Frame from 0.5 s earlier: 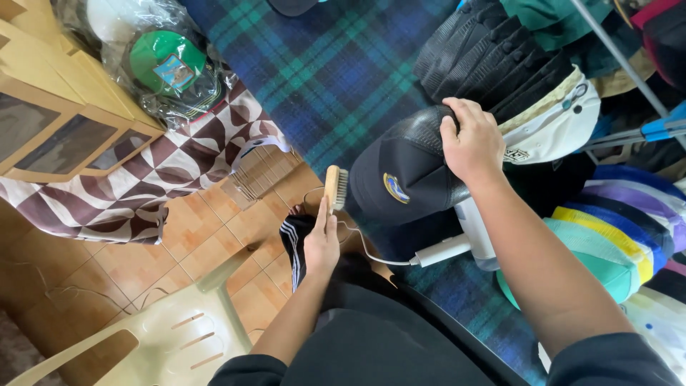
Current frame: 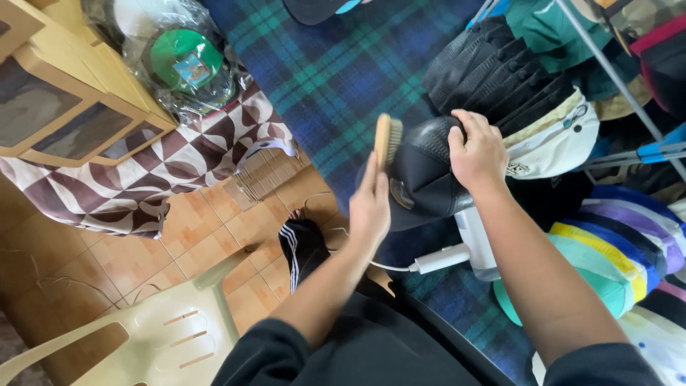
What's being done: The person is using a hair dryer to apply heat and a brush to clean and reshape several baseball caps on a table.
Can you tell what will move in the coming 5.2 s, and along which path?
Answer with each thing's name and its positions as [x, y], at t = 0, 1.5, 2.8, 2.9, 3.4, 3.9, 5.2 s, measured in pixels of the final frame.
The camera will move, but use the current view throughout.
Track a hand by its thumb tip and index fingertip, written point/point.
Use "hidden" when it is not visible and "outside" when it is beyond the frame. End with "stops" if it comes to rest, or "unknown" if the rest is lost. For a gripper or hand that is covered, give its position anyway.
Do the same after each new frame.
wooden bristle brush: [384, 150] [486, 186] [488, 162] [483, 178] [437, 233] [506, 136] [358, 123]
left hand: [385, 176]/[377, 152] [443, 208]/[451, 190] [460, 169]/[464, 166] [462, 163]/[473, 162] [464, 157]/[481, 158] [417, 100]/[440, 110] [347, 140]/[356, 112]
right hand: [455, 130]/[455, 112] [456, 240]/[457, 216] [457, 192]/[492, 173] [451, 206]/[482, 193] [422, 238]/[436, 232] [502, 158]/[496, 139] [447, 266]/[453, 264]

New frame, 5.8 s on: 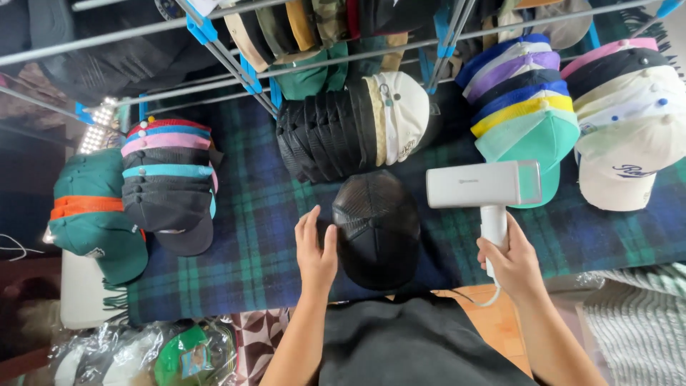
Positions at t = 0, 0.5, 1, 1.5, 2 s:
white hair dryer: [487, 195] [470, 205] [458, 209] [387, 167] [426, 150]
left hand: [332, 228]/[317, 208] [362, 214]/[354, 194] stops
right hand: [482, 242]/[499, 212] [468, 257]/[491, 218] [467, 264]/[489, 223] [444, 206]/[433, 167] [457, 182]/[464, 149]

